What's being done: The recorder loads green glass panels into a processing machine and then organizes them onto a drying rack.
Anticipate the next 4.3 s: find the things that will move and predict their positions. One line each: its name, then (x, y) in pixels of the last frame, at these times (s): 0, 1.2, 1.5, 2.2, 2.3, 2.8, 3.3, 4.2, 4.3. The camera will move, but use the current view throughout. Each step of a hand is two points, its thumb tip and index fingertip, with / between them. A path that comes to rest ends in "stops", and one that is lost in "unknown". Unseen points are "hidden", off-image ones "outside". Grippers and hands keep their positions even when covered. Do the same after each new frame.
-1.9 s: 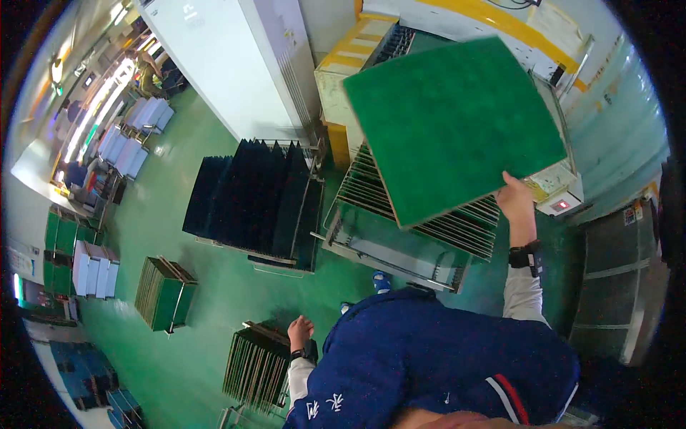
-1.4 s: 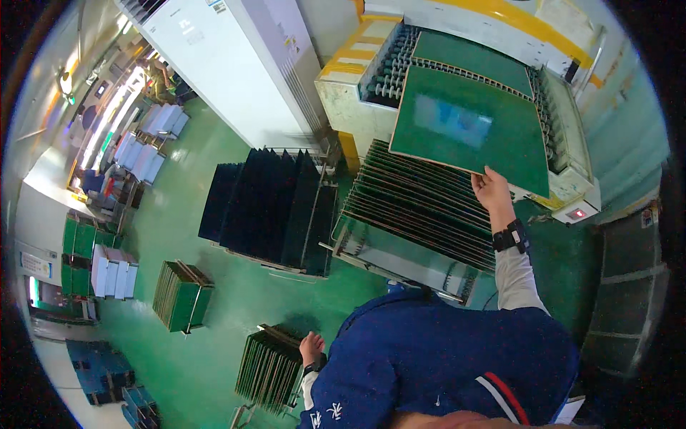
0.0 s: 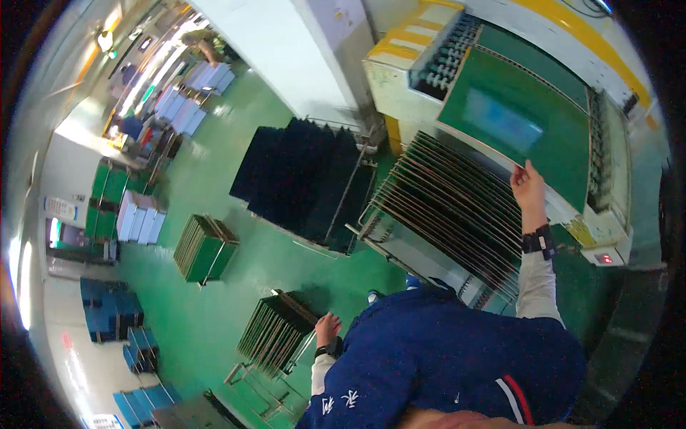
green glossy panel: (520, 120) (536, 106) stops
left hand: (329, 313)/(331, 314) (329, 290)/(330, 293) (339, 299)/(335, 297) (338, 288)/(339, 288) (337, 287)/(337, 287) (361, 273)/(361, 275) (354, 285)/(352, 282) (356, 286)/(352, 288) (357, 286)/(353, 288)
right hand: (529, 162)/(525, 164) (502, 188)/(491, 191) (494, 212)/(485, 214) (543, 291)/(536, 294) (546, 295)/(539, 298) (578, 296)/(575, 295) (583, 263)/(583, 264) stops

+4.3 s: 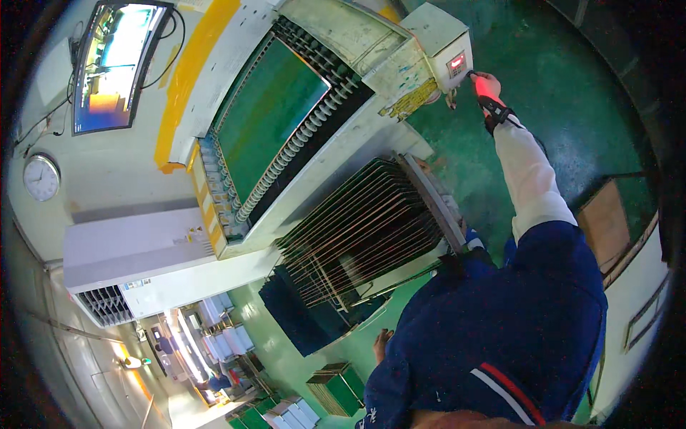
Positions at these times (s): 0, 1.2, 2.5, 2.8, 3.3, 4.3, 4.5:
left hand: (382, 330)/(387, 331) (384, 326)/(388, 324) (388, 330)/(392, 330) (388, 330)/(392, 329) (405, 332)/(397, 329) (402, 341)/(406, 339) (402, 343)/(406, 341)
right hand: (472, 74)/(475, 74) (472, 74)/(475, 73) (472, 73)/(474, 72) (472, 74)/(475, 73) (436, 136)/(436, 137) (373, 291)/(363, 282) (376, 287)/(363, 278)

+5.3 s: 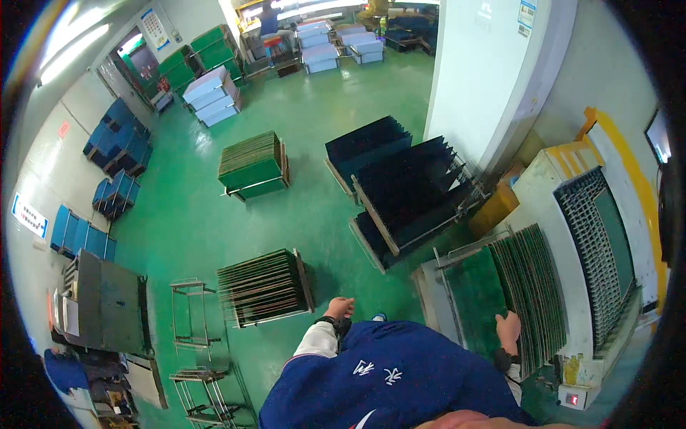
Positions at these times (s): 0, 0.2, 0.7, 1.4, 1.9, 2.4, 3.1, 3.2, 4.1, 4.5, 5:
green glossy panel: (476, 300) (478, 299) (479, 299) (480, 296) (487, 301) (486, 307) (494, 313) (501, 314) (607, 269) (609, 274) (617, 254)
left hand: (354, 299)/(353, 302) (349, 298)/(348, 301) (350, 300)/(349, 303) (357, 307)/(356, 312) (351, 312)/(353, 315) (349, 313)/(354, 306) (369, 307)/(372, 298) (378, 302)/(381, 293) (397, 297)/(398, 287) (394, 300)/(394, 289) (393, 303)/(390, 293)
right hand: (498, 318)/(507, 316) (501, 316)/(510, 313) (501, 316)/(510, 315) (502, 316)/(511, 314) (499, 314)/(506, 319) (493, 317)/(499, 321) (489, 322)/(493, 323) (497, 322)/(502, 322) (593, 317)/(593, 313) (590, 301)/(587, 303) (599, 281)/(593, 279)

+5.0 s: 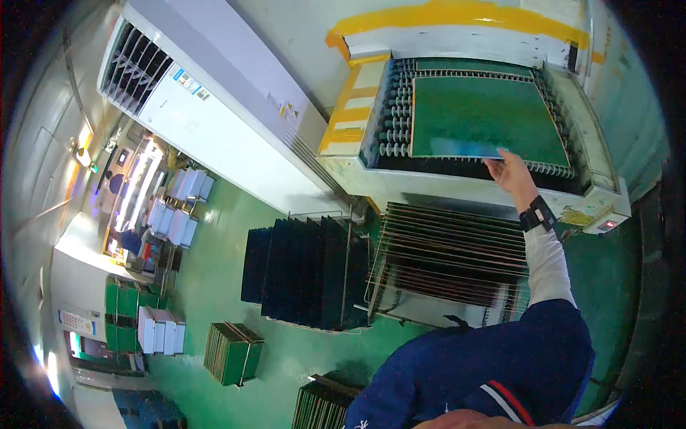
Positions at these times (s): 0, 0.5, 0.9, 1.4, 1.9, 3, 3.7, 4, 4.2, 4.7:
green glossy panel: (482, 118) (464, 137) stops
green glossy panel: hidden hidden hidden (434, 307) (434, 307) (424, 301) (425, 298) (425, 295) (427, 294) (428, 290)
left hand: (378, 362)/(371, 354) (378, 383)/(376, 375) (375, 401)/(379, 395) (375, 408)/(381, 402) (376, 415)/(382, 407) (380, 414)/(385, 406) (381, 403)/(378, 388) (382, 400)/(382, 384) (385, 401)/(384, 386) (382, 411)/(383, 396)
right hand: (502, 146)/(494, 152) (498, 155)/(490, 161) (478, 238)/(473, 241) (450, 316)/(449, 302) (448, 329)/(446, 315) (452, 297)/(456, 284) (453, 291)/(455, 278) (452, 289)/(457, 277) (453, 288)/(458, 275) (454, 283)/(458, 268)

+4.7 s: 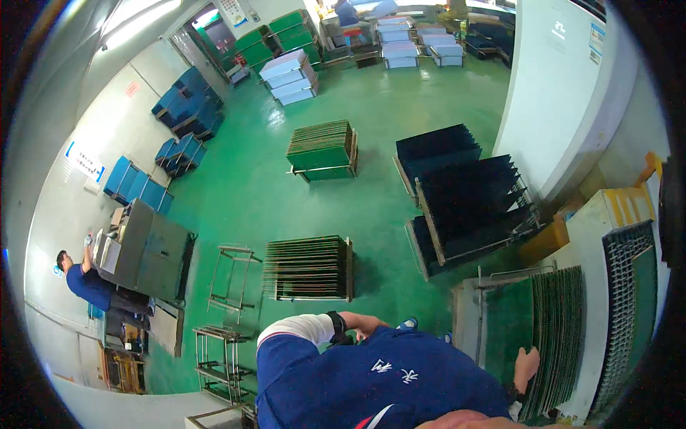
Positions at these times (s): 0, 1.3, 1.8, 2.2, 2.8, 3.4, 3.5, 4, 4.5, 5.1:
green glossy panel: (509, 330) (589, 330) (609, 346) (618, 339) (625, 332) (628, 332) (627, 332) (628, 330) (635, 320) (635, 320)
left hand: (378, 339)/(392, 332) (393, 334)/(402, 331) (415, 327)/(415, 326) (407, 324)/(407, 320) stops
right hand: (523, 350)/(534, 348) (587, 396)/(589, 390) (584, 386)/(582, 387) (590, 365)/(587, 363) (595, 352)/(590, 350) (599, 348)/(593, 346) (599, 347)/(593, 346) (600, 345)/(596, 343) (577, 341)/(570, 341) (526, 351)/(532, 347)

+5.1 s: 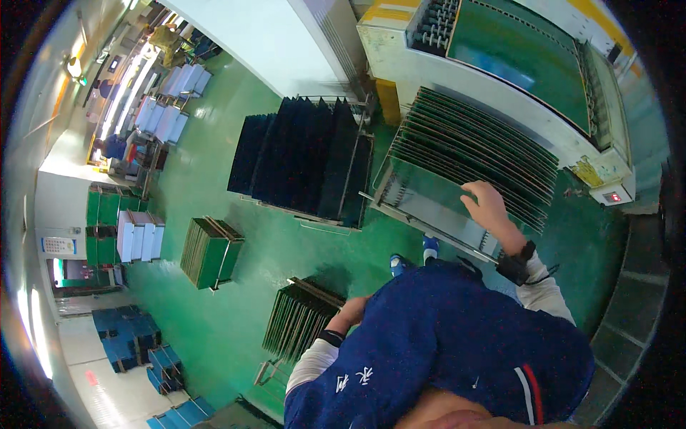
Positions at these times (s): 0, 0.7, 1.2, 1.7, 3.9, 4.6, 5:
left hand: (375, 308)/(376, 299) (372, 314)/(373, 303) (377, 305)/(379, 296) (384, 291)/(385, 285) (370, 286)/(372, 275) stops

